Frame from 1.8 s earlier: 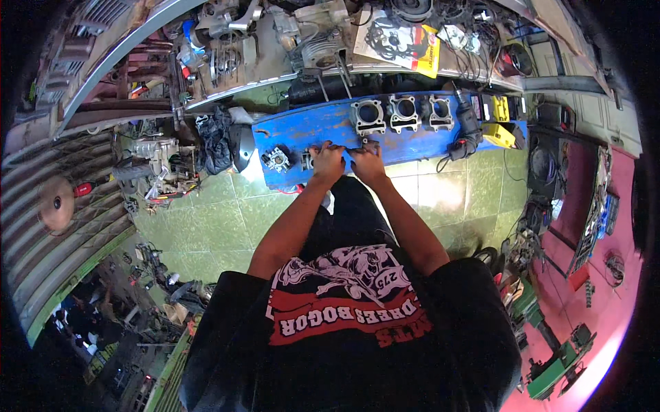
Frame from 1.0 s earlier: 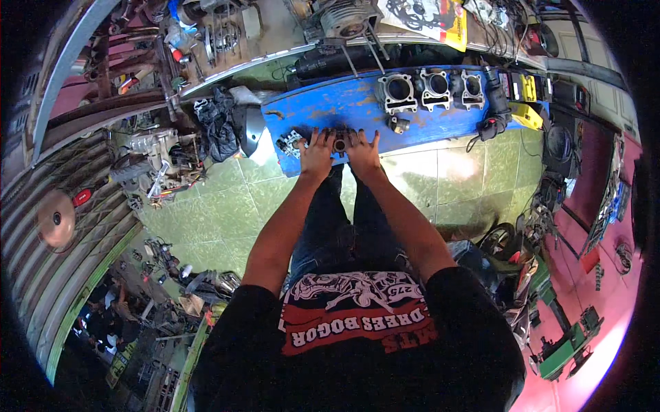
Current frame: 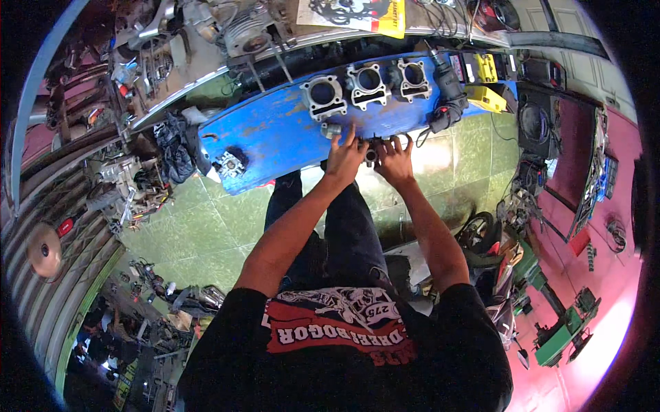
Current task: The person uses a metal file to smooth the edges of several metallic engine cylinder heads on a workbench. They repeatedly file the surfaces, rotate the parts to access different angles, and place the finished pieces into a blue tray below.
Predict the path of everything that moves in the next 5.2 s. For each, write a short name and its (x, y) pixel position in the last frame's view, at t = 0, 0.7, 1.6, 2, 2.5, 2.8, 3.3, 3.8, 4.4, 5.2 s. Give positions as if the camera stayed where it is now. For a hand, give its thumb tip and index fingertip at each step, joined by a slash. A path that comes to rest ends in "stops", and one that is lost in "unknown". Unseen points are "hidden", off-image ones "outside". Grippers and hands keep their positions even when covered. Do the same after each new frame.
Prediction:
dark metal carburetor with round opening: (371, 152) (377, 128) stops
silver carburetor: (229, 164) (229, 164) (239, 161) (290, 142) stops
finned silver engine cylinder block: (324, 97) (324, 97) (324, 97) (324, 97) (324, 97) (324, 97) (322, 92) (331, 115) (250, 74) hidden
left hand: (359, 155)/(363, 142) (366, 137)/(368, 118) (246, 170)/(231, 159) (288, 154)/(281, 137) (316, 133)/(310, 107) (324, 123)/(325, 104) (321, 115)/(318, 95) (329, 134)/(328, 115) (260, 107)/(256, 78) unknown
right hand: (379, 158)/(378, 146) (384, 138)/(383, 119) (258, 173)/(244, 162) (309, 162)/(302, 145) (336, 123)/(337, 103) (347, 119)/(337, 99) (340, 110)/(333, 96) (343, 130)/(347, 111) (303, 100)/(292, 71) unknown

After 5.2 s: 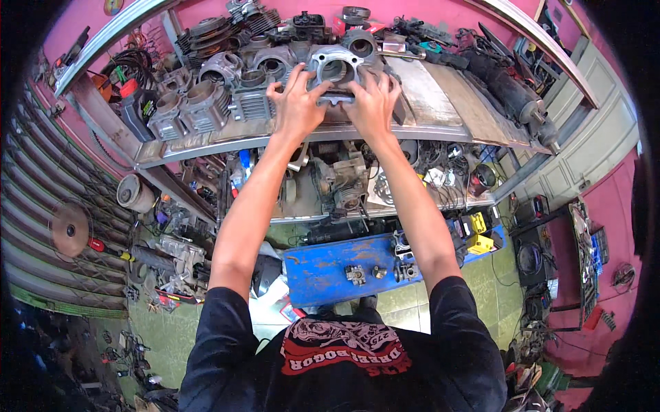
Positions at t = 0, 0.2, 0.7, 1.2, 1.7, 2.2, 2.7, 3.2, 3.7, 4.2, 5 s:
finned silver engine cylinder block: (336, 73) (328, 74) (329, 80) (330, 81) (331, 82) (330, 82) (377, 75) (376, 77) (386, 81) stops
long gray-handled wire brush: (398, 98) (398, 98) (398, 98) (398, 98) (394, 92) (388, 84) (424, 79) (401, 81) (373, 101) stops
left hand: (321, 104)/(329, 84) (317, 105)/(322, 85) (325, 111)/(321, 97) (329, 91)/(304, 64) (334, 73)/(317, 52) (334, 76)/(311, 55) (388, 83)/(367, 51) (380, 92)/(365, 51) (373, 97)/(356, 67) (369, 99)/(355, 67) (366, 102)/(357, 69)
right hand: (347, 102)/(346, 86) (339, 102)/(337, 88) (343, 112)/(339, 100) (394, 110)/(410, 109) (402, 110)/(419, 104) (396, 105)/(412, 106) (426, 104)/(444, 105) (399, 122)/(409, 93) (380, 146)/(382, 116) (378, 142)/(383, 111) (376, 139)/(381, 109)

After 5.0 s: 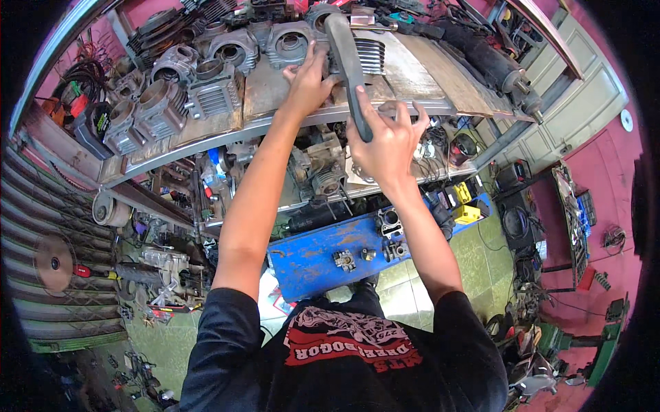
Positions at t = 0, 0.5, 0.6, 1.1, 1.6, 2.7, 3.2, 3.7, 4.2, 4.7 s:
finned silver engine cylinder block: (361, 59) (360, 59) (359, 58) (360, 57) (362, 54) (345, 58) (353, 56) (355, 58) (356, 64) (365, 73)
long gray-handled wire brush: (351, 74) (360, 78) (348, 95) (351, 80) (358, 80) (376, 86) (367, 98) (396, 94) (399, 104) (402, 111)
left hand: (338, 80)/(325, 45) (336, 78)/(327, 45) (335, 80)/(325, 46) (332, 79)/(323, 46) (337, 77)/(324, 43) (325, 69)/(318, 37) (328, 68)/(320, 36) (342, 71)/(324, 40) (345, 84)/(332, 38) (337, 89)/(351, 50)
right hand: (355, 122)/(358, 88) (361, 122)/(366, 91) (355, 143)/(358, 113) (357, 130)/(360, 99) (361, 126)/(366, 95) (367, 119)/(378, 90) (361, 144)/(371, 115) (381, 135)/(401, 111) (384, 143)/(402, 120) (385, 149)/(404, 127)

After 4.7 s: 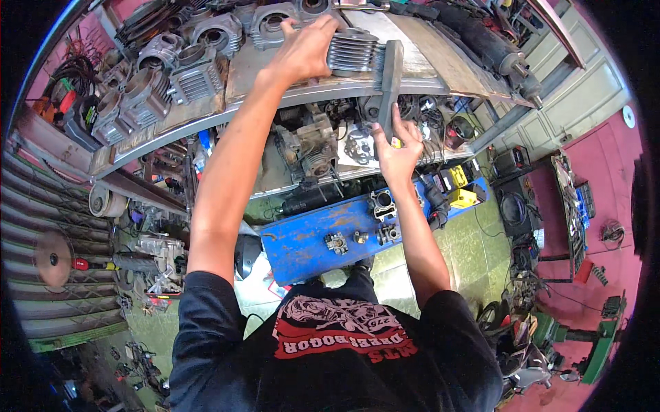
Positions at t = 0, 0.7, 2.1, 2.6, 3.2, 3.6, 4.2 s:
long gray-handled wire brush: (390, 89) (390, 87) (364, 76) (356, 68) (351, 54) (346, 62) (352, 85)
left hand: (322, 68)/(336, 29) (345, 67)/(333, 32) (329, 46)/(331, 35) (322, 50)/(321, 36) stops
right hand: (372, 129)/(392, 105) (374, 126)/(394, 103) (360, 122)/(369, 94) (355, 113)/(363, 85) (347, 98)/(355, 69) (344, 107)/(350, 78) (352, 132)/(358, 103)

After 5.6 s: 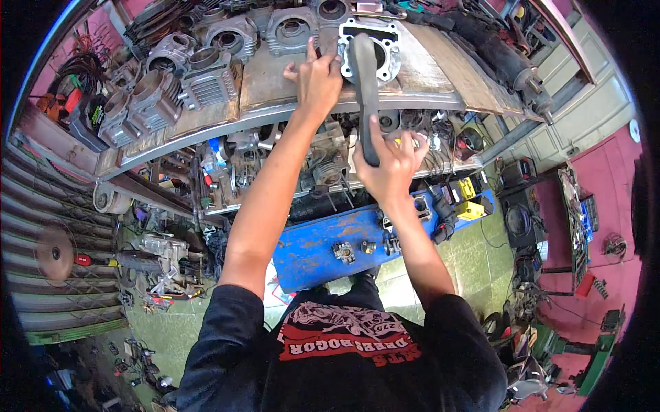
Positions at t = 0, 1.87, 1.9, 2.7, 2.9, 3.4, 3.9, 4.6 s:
long gray-handled wire brush: (367, 97) (383, 82) (391, 77) (403, 100) stops
left hand: (336, 57)/(339, 41) (336, 58)/(337, 43) (336, 58)/(337, 42) (353, 62)/(341, 46) (361, 66)/(338, 47) (369, 75)/(353, 66) (360, 74)/(348, 61) (369, 57)/(357, 55)
right hand: (361, 144)/(370, 116) (378, 120)/(391, 94) (380, 120)/(394, 94) (384, 143)/(401, 118) (384, 144)/(400, 119) (387, 148)/(402, 124) stops

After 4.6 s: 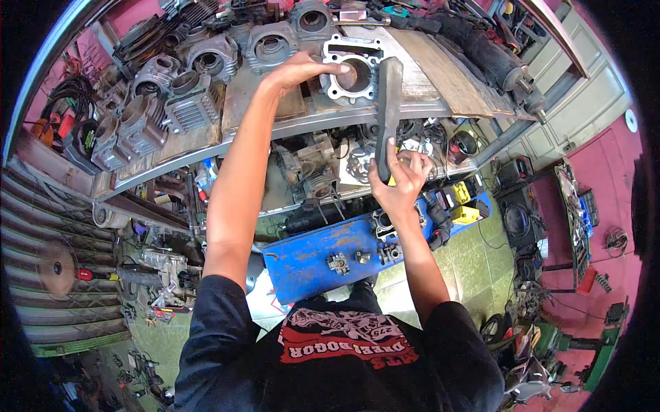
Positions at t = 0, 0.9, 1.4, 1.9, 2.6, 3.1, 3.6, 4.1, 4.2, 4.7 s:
finned silver engine cylinder block: (353, 71) (355, 58) (359, 76) (356, 62) (358, 64) (357, 73) (352, 62) (347, 59) stops
long gray-handled wire brush: (389, 115) (399, 95) (369, 80) (354, 90) (365, 89) (367, 105) (351, 120) (368, 89) (366, 101) (338, 118)
left hand: (347, 71)/(338, 68) (351, 87)/(327, 35) (345, 98)/(336, 48) (344, 90)/(325, 42) (345, 92)/(328, 46) (350, 99)/(335, 47) (343, 92)/(324, 43) (338, 87)/(319, 42) stops
right hand: (376, 163)/(388, 136) (385, 145)/(400, 117) (358, 129)/(371, 96) (353, 143)/(360, 109) (357, 141)/(367, 109) (358, 153)/(370, 125) (346, 169)/(356, 141) (356, 136)/(372, 106) (356, 150)/(369, 120) (341, 173)/(347, 140)

